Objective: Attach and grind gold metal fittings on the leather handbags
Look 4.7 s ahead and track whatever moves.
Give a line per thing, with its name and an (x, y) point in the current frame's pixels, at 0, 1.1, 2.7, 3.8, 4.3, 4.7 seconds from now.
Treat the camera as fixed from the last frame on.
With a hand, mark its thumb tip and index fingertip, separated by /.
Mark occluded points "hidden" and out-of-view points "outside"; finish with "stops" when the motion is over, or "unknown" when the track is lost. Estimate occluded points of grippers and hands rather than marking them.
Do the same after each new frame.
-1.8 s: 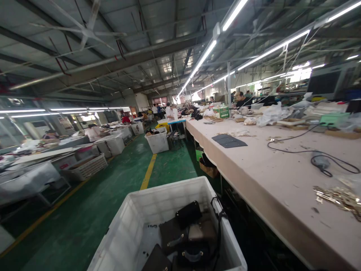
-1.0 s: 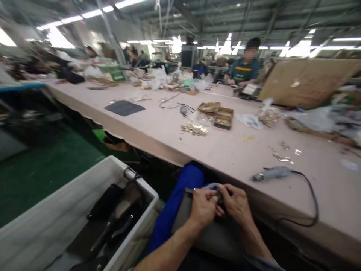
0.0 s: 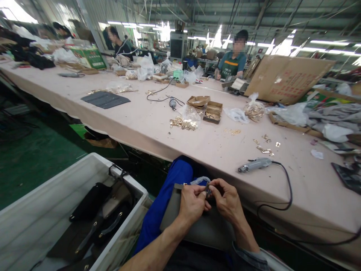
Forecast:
gray leather handbag: (200, 224) (198, 224) hidden (190, 194) (197, 217) (198, 217)
gold metal fitting: hidden hidden hidden (192, 142) (193, 143) (196, 148)
left hand: (207, 192)/(213, 192) (204, 187)/(207, 195) unknown
right hand: (210, 186)/(209, 187) (205, 186)/(206, 187) (191, 131)/(190, 131) (195, 141)/(193, 143) (197, 145)/(194, 143) (199, 146)/(195, 145)

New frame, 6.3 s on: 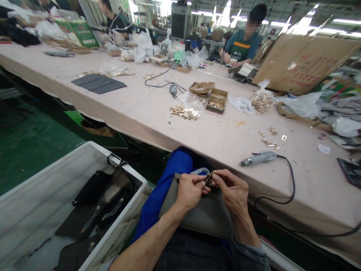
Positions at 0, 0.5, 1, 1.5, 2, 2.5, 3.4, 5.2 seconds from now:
gray leather handbag: (199, 209) (196, 211) (196, 211) (198, 210) (199, 213) (199, 214) (203, 212) (202, 201)
right hand: (215, 176)/(214, 173) (211, 176)/(209, 174) (210, 176)/(209, 174) (210, 178)/(207, 173) (208, 181)/(202, 175) (207, 179)/(200, 176) (214, 183)/(210, 180) (257, 151)/(261, 154)

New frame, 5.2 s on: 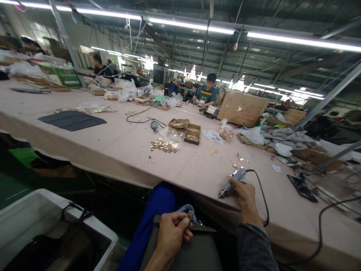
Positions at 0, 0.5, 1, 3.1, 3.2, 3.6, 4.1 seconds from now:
gray leather handbag: (186, 248) (188, 245) (187, 236) (185, 258) (186, 258) (185, 261) (183, 260)
gray corded electric rotary tool: (233, 183) (233, 174) (228, 170) (226, 197) (224, 200) stops
right hand: (230, 177)/(234, 179) (233, 164)/(235, 167) (227, 161)/(231, 167) (225, 182)/(229, 187) (222, 186)/(226, 190) stops

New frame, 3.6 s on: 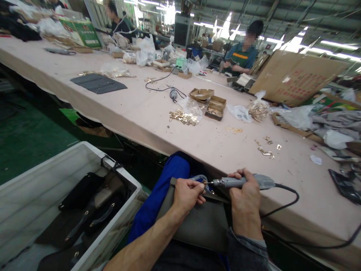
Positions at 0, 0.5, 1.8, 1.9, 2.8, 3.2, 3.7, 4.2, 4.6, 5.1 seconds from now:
gray leather handbag: (196, 218) (194, 218) (194, 218) (194, 219) (194, 220) (194, 218) (198, 214) (204, 211) (200, 203) (195, 195)
gold metal fitting: (205, 183) (205, 183) (202, 185) (203, 185) (203, 189) (204, 184) (208, 180) (212, 179) (209, 179) (205, 179)
gray corded electric rotary tool: (245, 182) (245, 182) (250, 187) (247, 187) (241, 185) (283, 186) (278, 181) (288, 188) (292, 199) (287, 191)
left hand: (207, 184)/(206, 187) (207, 181)/(206, 189) (204, 182)/(205, 190) (204, 182)/(205, 190) (203, 189)/(206, 194) (205, 190)/(208, 184) (207, 185)/(207, 180) (210, 185)/(209, 177) (209, 188)/(209, 174) (201, 188)/(201, 178)
right hand: (242, 168)/(246, 173) (242, 168)/(247, 172) (244, 168)/(243, 173) (237, 166)/(239, 172) (218, 178)/(225, 173) (282, 172)/(289, 176) (275, 168)/(278, 172) (287, 176)/(289, 179) (288, 181)/(291, 185) (283, 179)/(287, 181)

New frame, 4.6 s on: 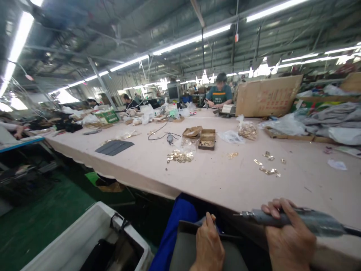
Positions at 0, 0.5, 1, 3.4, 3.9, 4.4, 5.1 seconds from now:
gray leather handbag: (206, 250) (200, 239) outside (199, 250) (199, 251) outside outside
gold metal fitting: (210, 214) (207, 215) (203, 215) (196, 209) (195, 209) (197, 210) (197, 215)
gray corded electric rotary tool: (290, 221) (286, 211) (278, 209) (247, 171) (246, 171) (246, 185) (233, 206)
left hand: (211, 227)/(209, 208) (204, 228)/(203, 215) (205, 214)/(207, 226) (199, 208)/(203, 218) (198, 207)/(202, 218) (200, 212)/(204, 220) (201, 220)/(202, 225)
right hand: (276, 199)/(286, 203) (275, 198)/(282, 198) (271, 194)/(276, 197) (244, 162)/(251, 167) (244, 159)/(250, 166) (240, 174)/(246, 177) (225, 192)/(232, 195)

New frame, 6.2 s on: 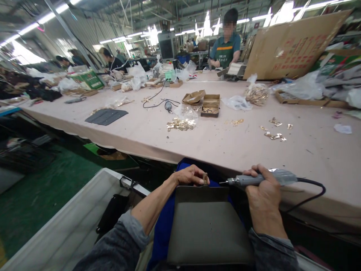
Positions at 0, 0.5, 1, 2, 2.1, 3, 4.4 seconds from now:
gray corded electric rotary tool: (262, 179) (257, 178) (256, 178) (243, 179) (243, 178) (241, 179) (231, 181)
right hand: (256, 166)/(262, 169) (252, 165)/(257, 168) (251, 164)/(256, 168) (238, 166)/(245, 170) (237, 166)/(244, 170) (235, 166)/(242, 171) (217, 167)/(222, 170)

